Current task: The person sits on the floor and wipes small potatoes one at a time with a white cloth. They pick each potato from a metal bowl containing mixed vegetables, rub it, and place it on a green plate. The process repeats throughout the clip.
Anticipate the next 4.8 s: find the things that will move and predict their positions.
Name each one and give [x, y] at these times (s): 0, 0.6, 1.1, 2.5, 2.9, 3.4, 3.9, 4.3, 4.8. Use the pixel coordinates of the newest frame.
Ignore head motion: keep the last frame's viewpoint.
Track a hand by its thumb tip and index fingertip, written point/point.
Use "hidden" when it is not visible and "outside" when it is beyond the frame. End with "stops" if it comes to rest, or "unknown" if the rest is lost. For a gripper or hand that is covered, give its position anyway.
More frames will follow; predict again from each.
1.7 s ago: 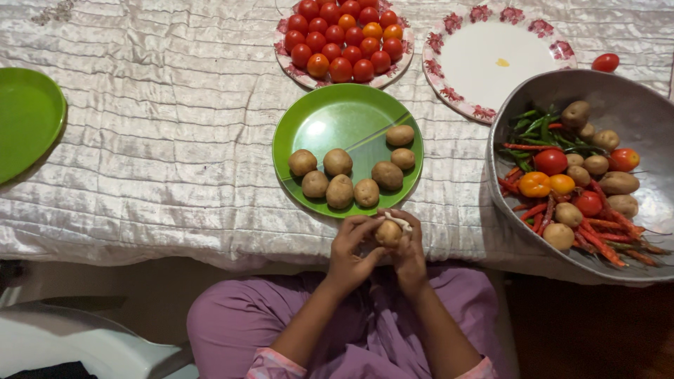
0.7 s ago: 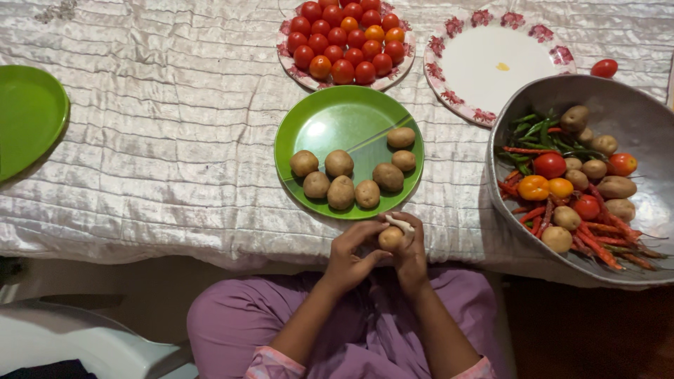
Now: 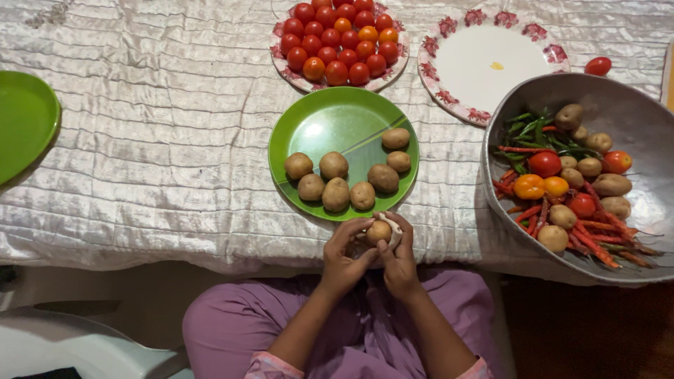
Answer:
small brown potato: [379, 232] [382, 233] [382, 232] [389, 242] [381, 231] stops
left hand: [378, 250]/[370, 225] [376, 247]/[377, 221] [383, 257]/[376, 222] [378, 256]/[384, 230] [378, 244]/[371, 222] [377, 250]/[372, 221] [380, 258]/[377, 225] stops
right hand: [381, 241]/[389, 214] [393, 239]/[388, 216] [389, 244]/[391, 214] [410, 233]/[394, 217] [384, 241]/[389, 214] [389, 246]/[383, 216] [397, 241]/[386, 216] [387, 248]/[383, 218] [388, 244]/[388, 216]

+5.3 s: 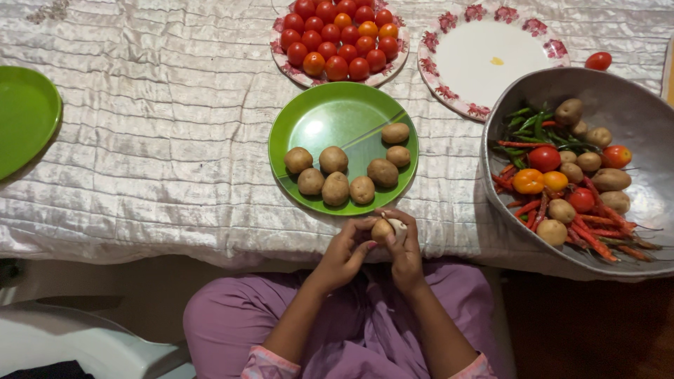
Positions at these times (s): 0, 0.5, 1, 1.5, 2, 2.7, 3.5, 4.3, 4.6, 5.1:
small brown potato: [382, 231] [379, 233] [381, 233] [378, 229] [380, 232] [380, 235] [300, 135] [298, 137] stops
small white cloth: [396, 224] [394, 227] [396, 225] [392, 222] [399, 218] [402, 219] [381, 228] stops
left hand: [376, 245]/[376, 220] [379, 251]/[379, 218] [375, 248]/[374, 213] [381, 249]/[374, 212] [383, 251]/[377, 216] [385, 253]/[374, 220] [321, 139]/[295, 124] [312, 134]/[291, 127] [367, 134]/[344, 108] [587, 225]/[576, 208]
right hand: [390, 235]/[388, 214] [384, 239]/[386, 214] [383, 238]/[387, 213] [388, 232]/[385, 212] [399, 222]/[396, 210] [398, 224]/[400, 210] [375, 230]/[379, 218] [376, 231]/[381, 218] [376, 232]/[380, 217] [374, 238]/[375, 222]

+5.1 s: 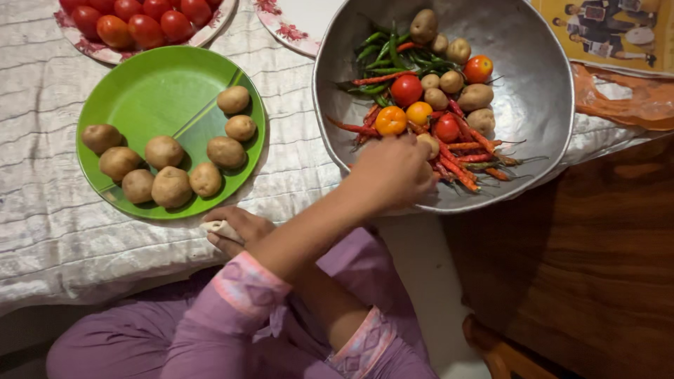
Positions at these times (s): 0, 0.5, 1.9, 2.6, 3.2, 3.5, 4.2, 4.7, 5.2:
small white cloth: [219, 228] [222, 236] [245, 205] [240, 205] [256, 209] [242, 212] [240, 205] [249, 202] [254, 201]
left hand: [429, 172]/[418, 155] [428, 181]/[423, 142] [223, 245]/[202, 217] [224, 241]/[207, 218] [233, 256]/[215, 225] [216, 251]/[209, 224] [221, 243]/[207, 214] stops
right hand: [212, 241]/[211, 221] [212, 245]/[210, 224] [246, 226]/[236, 198] [248, 217]/[235, 201] [261, 211]/[251, 206] [223, 247]/[233, 208] [239, 221]/[237, 196] [255, 211]/[248, 196] [256, 209]/[252, 197]

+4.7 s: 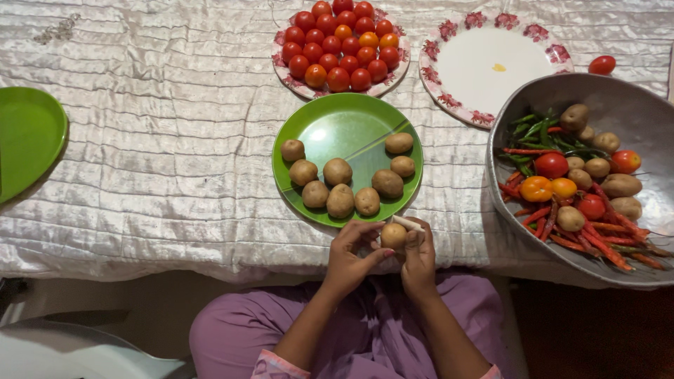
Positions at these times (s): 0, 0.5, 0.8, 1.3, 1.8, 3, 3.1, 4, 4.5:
small white cloth: [408, 224] [408, 224] [406, 230] [401, 225] [405, 224] [404, 228] [403, 227] [395, 228] [394, 231]
right hand: [416, 232]/[403, 220] [413, 231]/[404, 221] [383, 249]/[397, 219] [396, 241]/[395, 217] [413, 230]/[398, 220] [411, 231]/[397, 228] [412, 230]/[396, 227] [398, 241]/[389, 224] [408, 233]/[392, 230]

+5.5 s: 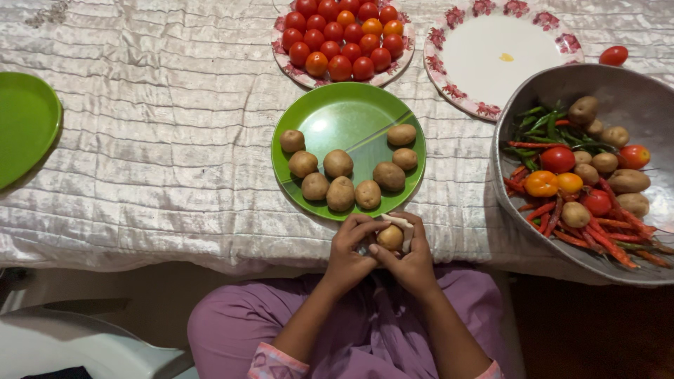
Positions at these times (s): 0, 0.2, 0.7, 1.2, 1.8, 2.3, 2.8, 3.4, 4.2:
right hand: [373, 248]/[393, 216] [378, 244]/[394, 214] [409, 229]/[396, 214] [417, 224]/[399, 215] [381, 247]/[399, 216] [394, 237]/[399, 212] [400, 236]/[394, 215] [409, 232]/[395, 216] [410, 229]/[396, 213]

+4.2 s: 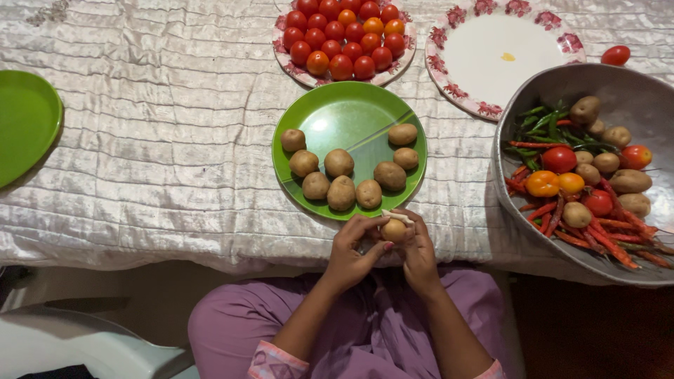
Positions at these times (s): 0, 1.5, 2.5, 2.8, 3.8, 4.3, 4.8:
left hand: [391, 248]/[388, 218] [391, 246]/[384, 221] [389, 246]/[382, 220] [390, 248]/[382, 220] [387, 262]/[388, 221] [387, 243]/[386, 220] [394, 254]/[386, 223]

